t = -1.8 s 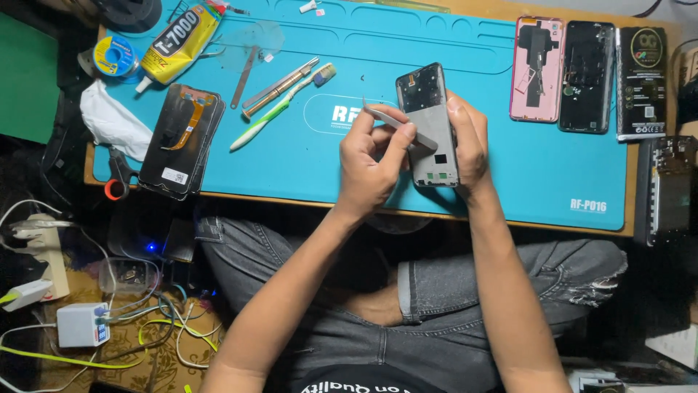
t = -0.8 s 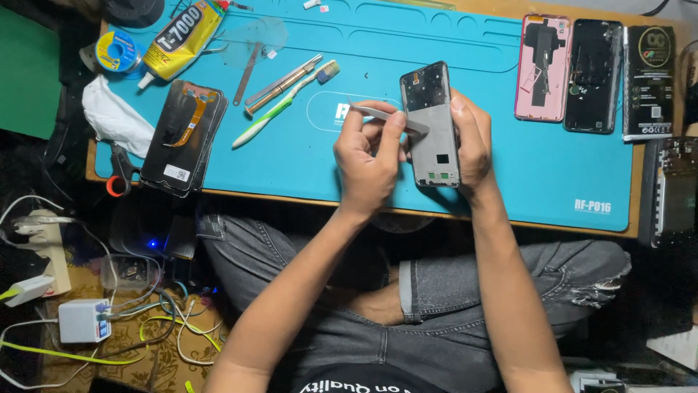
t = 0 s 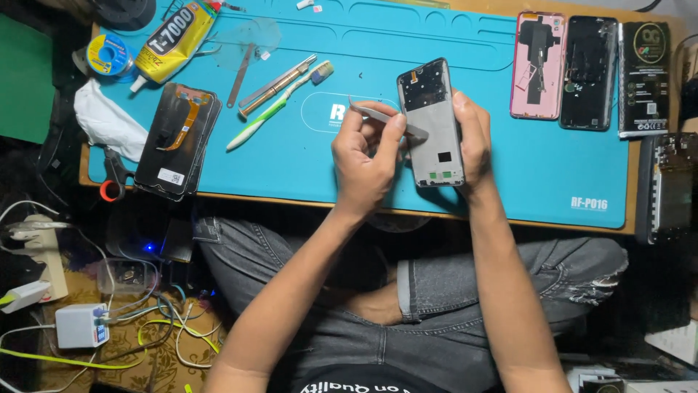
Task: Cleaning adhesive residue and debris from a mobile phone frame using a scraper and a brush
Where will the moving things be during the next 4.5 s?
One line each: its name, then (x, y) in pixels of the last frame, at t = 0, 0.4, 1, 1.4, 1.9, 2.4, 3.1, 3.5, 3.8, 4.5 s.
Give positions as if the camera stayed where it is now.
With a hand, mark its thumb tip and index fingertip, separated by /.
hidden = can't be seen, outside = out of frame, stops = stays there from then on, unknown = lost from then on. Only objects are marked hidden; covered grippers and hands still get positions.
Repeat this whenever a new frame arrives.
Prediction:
curved metal tweezers: (388, 120) (388, 117) (416, 129) (419, 122) (433, 146) (425, 139) (421, 135) (412, 124) (395, 84) (409, 123)
left hand: (399, 117)/(395, 116) (397, 115)/(393, 112) (426, 132)/(421, 123) (432, 121)/(428, 116) (447, 147)/(441, 141) (438, 141)/(433, 135) (435, 134)/(430, 132) (425, 121)/(423, 120) (406, 78)/(403, 76) (424, 118)/(420, 119)
right hand: (459, 95)/(432, 123) (450, 96)/(427, 131) (448, 97)/(431, 133) (454, 97)/(430, 129) (428, 127)/(463, 94) (460, 104)/(424, 100) (453, 95)/(434, 130) (449, 98)/(425, 125) (447, 98)/(427, 133) (459, 102)/(428, 112)

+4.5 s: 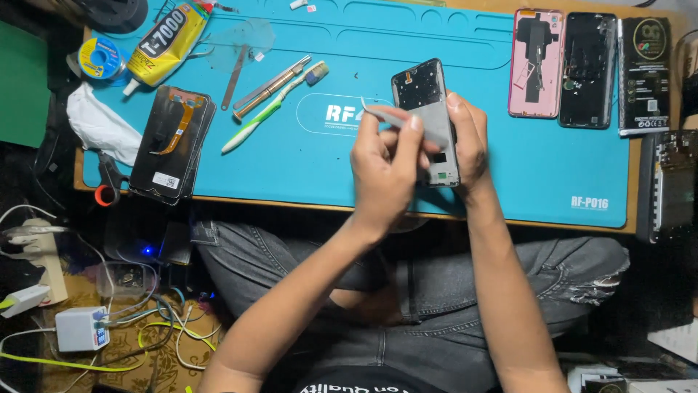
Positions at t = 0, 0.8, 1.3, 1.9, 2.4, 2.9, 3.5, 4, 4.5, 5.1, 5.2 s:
curved metal tweezers: (401, 126) (397, 90) (412, 114) (390, 105) (405, 113) (391, 79) (389, 73) (402, 89) (385, 100) (353, 126) (351, 126)
left hand: (416, 120)/(412, 121) (409, 85)/(408, 84) (426, 111)/(424, 110) (401, 102)/(398, 99) (416, 113)/(413, 110) (407, 81)/(399, 77) (404, 74)/(397, 67) (417, 92)/(412, 84) (397, 96)/(396, 94) (364, 121)/(359, 116) (361, 119)/(357, 117)
right hand: (452, 103)/(422, 113) (452, 105)/(423, 132) (431, 129)/(456, 95) (441, 101)/(418, 135) (451, 101)/(426, 132) (455, 109)/(426, 123) (457, 112)/(442, 135) (460, 109)/(443, 133) (437, 109)/(420, 140) (467, 99)/(427, 87) (466, 99)/(425, 88)

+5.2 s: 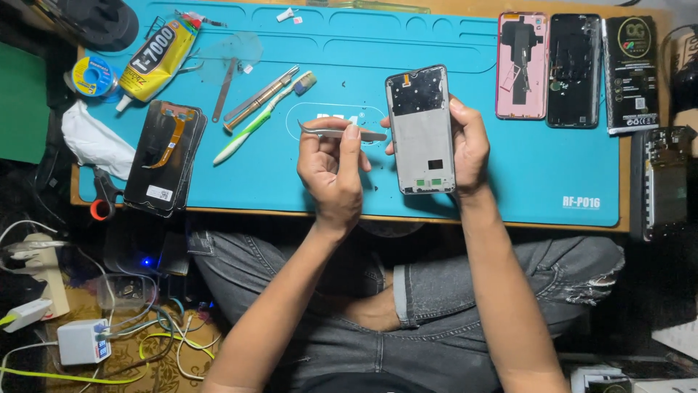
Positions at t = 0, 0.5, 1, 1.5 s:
gray and black phone frame: (420, 130) (432, 126) (437, 128) (413, 140)
curved metal tweezers: (342, 133) (344, 133) (343, 133) (364, 131)
left hand: (352, 126)/(348, 124) (355, 126)/(349, 123) (352, 126)/(349, 122) (374, 122)/(370, 122)
right hand: (455, 103)/(415, 93) (471, 99)/(433, 84) (480, 106)/(430, 88) (454, 122)/(428, 95)

